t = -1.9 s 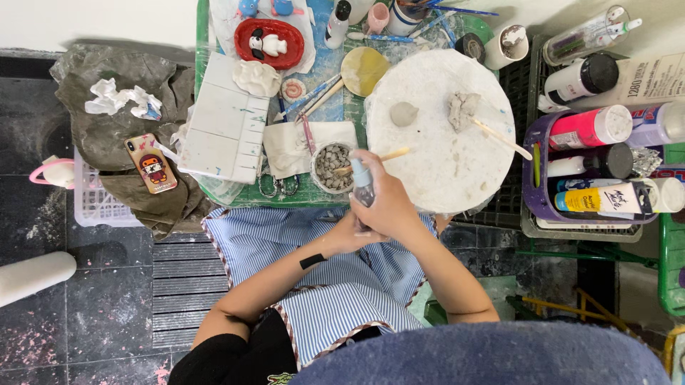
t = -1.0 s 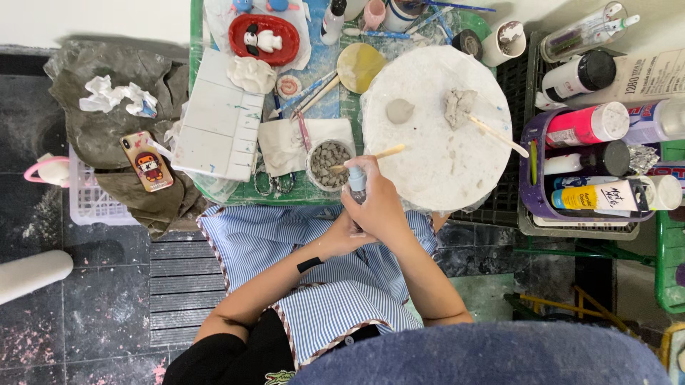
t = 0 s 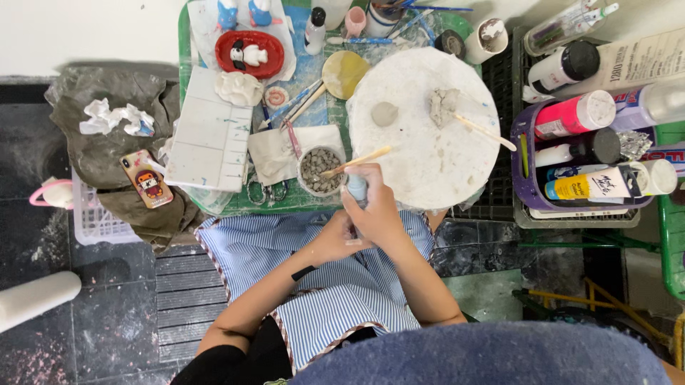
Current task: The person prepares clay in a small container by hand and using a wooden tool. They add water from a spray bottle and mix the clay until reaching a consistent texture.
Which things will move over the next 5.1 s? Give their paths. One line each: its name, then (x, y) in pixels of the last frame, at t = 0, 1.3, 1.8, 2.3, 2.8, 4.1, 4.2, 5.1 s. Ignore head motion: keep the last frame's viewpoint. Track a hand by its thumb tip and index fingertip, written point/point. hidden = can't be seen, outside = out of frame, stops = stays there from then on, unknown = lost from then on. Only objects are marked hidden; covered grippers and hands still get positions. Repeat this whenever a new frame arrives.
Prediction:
small clear spray bottle with blue top: (356, 194) (467, 154) stops
wooden mixing stick: (358, 161) (341, 161) (343, 155) (335, 158) hidden hidden hidden hidden
left hand: (378, 243)/(377, 217) (345, 194)/(316, 141) (344, 196)/(316, 143) (344, 195)/(316, 143) (344, 196)/(315, 141) (343, 191)/(314, 141) (344, 193)/(313, 140) (344, 197)/(313, 145)
right hand: (345, 195)/(353, 168) (360, 144)/(359, 170) (354, 143)/(351, 167) (349, 155)/(346, 173) (354, 151)/(353, 170) (357, 147)/(354, 173) (350, 141)/(349, 165) (341, 149)/(344, 175)

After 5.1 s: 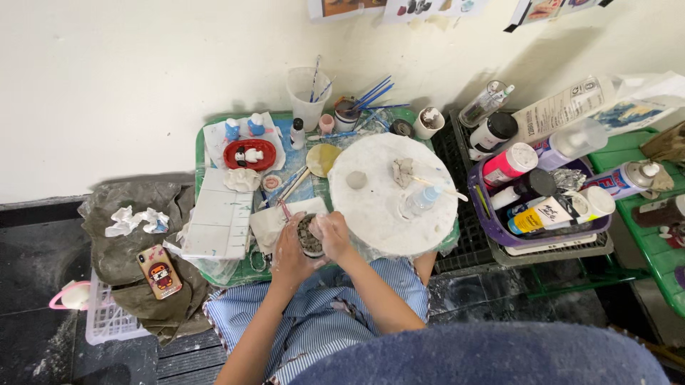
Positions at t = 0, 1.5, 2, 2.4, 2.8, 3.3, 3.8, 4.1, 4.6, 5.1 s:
wooden mixing stick: hidden hidden hidden hidden hidden hidden (332, 229) (341, 233) (330, 211) (328, 222)
right hand: (322, 216)/(328, 238) (334, 218)/(335, 239) (320, 231)/(326, 247) (319, 228)/(328, 243) (332, 217)/(335, 236) (326, 217)/(321, 221) (331, 217)/(333, 237) (339, 219)/(337, 238) (326, 193)/(330, 201) (352, 199)/(347, 225)

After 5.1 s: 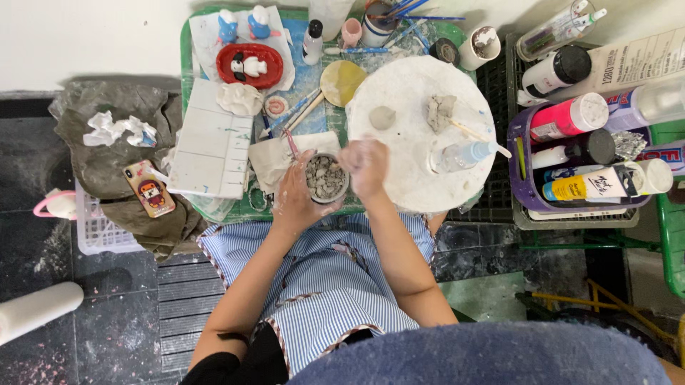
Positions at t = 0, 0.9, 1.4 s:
small clear spray bottle with blue top: (461, 157) (458, 166) (346, 199)
wooden mixing stick: (342, 161) (327, 204) (293, 180)
left hand: (340, 201)/(309, 150) (345, 201)/(314, 154) (303, 170)/(298, 154)
right hand: (376, 140)/(366, 170) (427, 165)/(485, 152) (338, 208)/(341, 173)

